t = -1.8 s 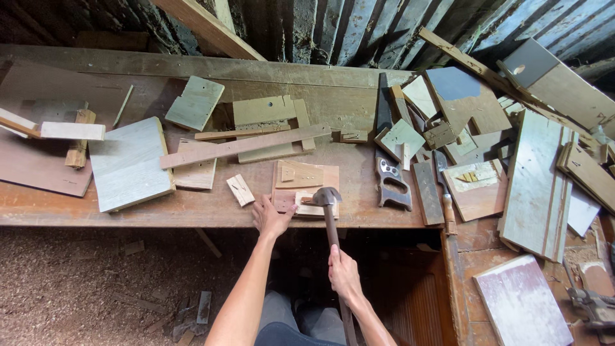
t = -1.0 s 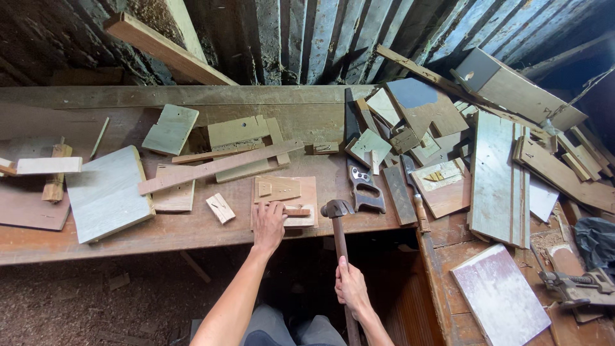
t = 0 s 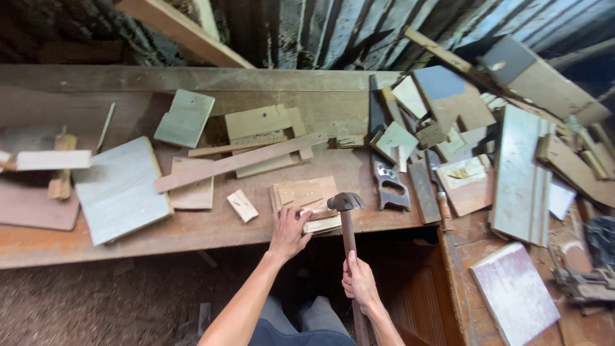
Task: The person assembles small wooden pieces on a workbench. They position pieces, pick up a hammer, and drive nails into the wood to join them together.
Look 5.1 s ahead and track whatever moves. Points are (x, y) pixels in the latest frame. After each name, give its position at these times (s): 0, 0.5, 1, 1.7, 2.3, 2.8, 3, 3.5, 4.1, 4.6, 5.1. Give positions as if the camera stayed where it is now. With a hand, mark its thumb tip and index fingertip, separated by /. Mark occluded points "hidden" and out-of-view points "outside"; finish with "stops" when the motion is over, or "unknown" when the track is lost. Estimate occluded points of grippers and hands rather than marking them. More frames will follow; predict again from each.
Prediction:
claw hammer with wooden handle: (349, 238) (352, 227) (345, 229) (349, 225) (342, 215) (351, 218) (351, 217) (349, 231) (334, 242) (339, 247) (357, 232)
square wooden board with small blocks attached: (307, 205) (316, 195) (296, 196) (320, 199) (341, 210) (339, 194) (334, 198) (318, 200) (324, 199) stops
left hand: (312, 234)/(312, 212) (309, 228)/(316, 210) (297, 218)/(302, 199) (324, 220)/(323, 199) (330, 219)/(324, 203) (327, 206)/(324, 186) (337, 217)/(332, 193) (307, 220)/(299, 202) (286, 234)/(284, 229) (281, 228)/(283, 221) (315, 196)/(317, 193)
right hand: (353, 251)/(347, 270) (354, 238)/(341, 255) (347, 237)/(336, 254) (351, 231)/(341, 249) (344, 217)/(335, 237) (354, 226)/(342, 243) (356, 224)/(344, 242) (351, 238)/(341, 256) (336, 247)/(327, 265) (341, 251)/(332, 270) (360, 234)/(352, 254)

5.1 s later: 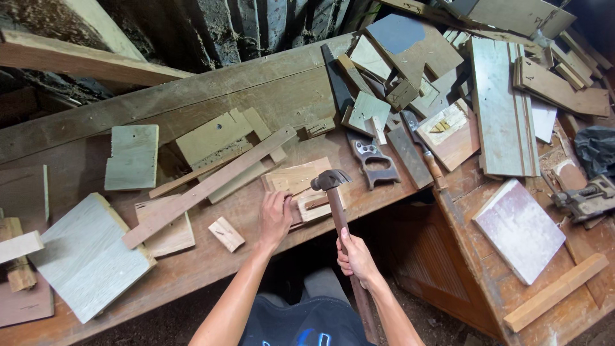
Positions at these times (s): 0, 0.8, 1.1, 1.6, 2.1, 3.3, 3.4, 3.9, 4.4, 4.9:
claw hammer with wooden handle: (341, 225) (352, 187) (351, 191) (353, 199) (376, 168) (409, 149) (408, 148) (404, 143) (404, 134) (437, 106)
small pale green square panel with white stick: (369, 114) (369, 114) (369, 114) (369, 114) (369, 114) (358, 122) (358, 123) (335, 114) stops
narrow light brown wooden strip: (354, 75) (354, 75) (354, 75) (354, 75) (354, 75) (354, 75) (354, 75) (354, 75) (349, 93) (354, 93)
left hand: (288, 200)/(289, 196) (324, 181)/(321, 175) (324, 183)/(321, 179) (319, 183)/(315, 178) (361, 162)/(346, 155) (346, 143)/(341, 134) (340, 142)/(337, 132) (336, 134)/(331, 119) (373, 132)/(387, 122) (356, 99)/(350, 90)
right hand: (344, 228)/(341, 249) (354, 191)/(357, 211) (354, 196)/(355, 215) (357, 203)/(355, 222) (379, 174)/(377, 192) (412, 150)/(405, 169) (412, 150)/(405, 169) (407, 145)/(399, 164) (406, 137)/(401, 155) (444, 116)/(428, 135)

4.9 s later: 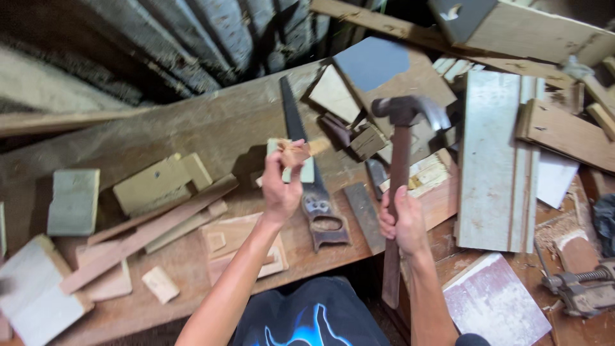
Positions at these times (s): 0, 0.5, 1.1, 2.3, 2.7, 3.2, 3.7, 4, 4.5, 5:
claw hammer with wooden handle: (400, 173) (320, 215) (296, 276) (292, 272) (265, 284) (263, 284) (274, 277) (282, 275) (256, 292) (256, 295)
narrow light brown wooden strip: (304, 151) (219, 246) (240, 252) (242, 245) (242, 249) (240, 251) (235, 252) (224, 258) (228, 253) (218, 263)
left hand: (301, 162)/(293, 154) (187, 243)/(196, 234) (212, 253)/(208, 248) (212, 245)/(211, 243) (211, 246)/(210, 244) (212, 247)/(209, 245) (210, 253)/(208, 252) (212, 263)/(210, 265) (219, 269)/(218, 272) (215, 272)/(212, 278)
right hand: (405, 189)/(386, 206) (325, 225)/(316, 247) (300, 281)/(292, 300) (297, 280)/(294, 300) (269, 290)/(274, 311) (263, 293)/(276, 301) (279, 284)/(280, 305) (286, 283)/(288, 304) (263, 300)/(273, 319) (257, 302)/(269, 310)

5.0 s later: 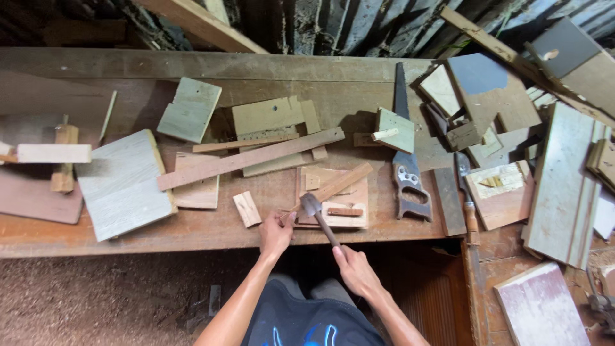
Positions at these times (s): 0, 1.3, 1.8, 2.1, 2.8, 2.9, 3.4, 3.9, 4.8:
claw hammer with wooden handle: (332, 240) (364, 221) (356, 222) (363, 217) (380, 198) (385, 198) (387, 203) (353, 220) (349, 228)
narrow light brown wooden strip: (331, 188) (335, 178) (343, 180) (345, 174) (340, 186) (340, 186) (340, 186) (340, 186) (327, 189)
left hand: (294, 213)/(287, 219) (300, 206)/(281, 192) (307, 212)/(296, 208) (330, 201)/(322, 193) (358, 197)/(368, 185) (358, 198)/(364, 187) (310, 179)/(311, 180) (295, 199)/(291, 194) (301, 204)/(296, 198)
right hand: (335, 245)/(339, 259) (363, 231)/(360, 249) (358, 229)/(356, 249) (363, 224)/(360, 243) (381, 206)/(375, 225) (384, 208)/(377, 226) (388, 210)/(380, 229) (354, 227)/(350, 247) (350, 236)/(349, 255)

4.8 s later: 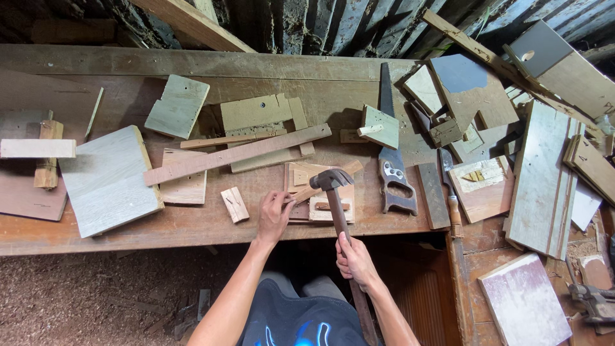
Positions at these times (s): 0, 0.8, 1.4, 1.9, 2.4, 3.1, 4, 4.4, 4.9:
claw hammer with wooden handle: (341, 225) (331, 232) (326, 235) (324, 235) (323, 234) (307, 241) (312, 234) stops
right hand: (342, 232)/(341, 252) (339, 238)/(335, 260) (332, 244)/(335, 265) (330, 243)/(332, 264) (327, 245)/(323, 265) (309, 254)/(307, 275) (316, 246)/(311, 267) stops

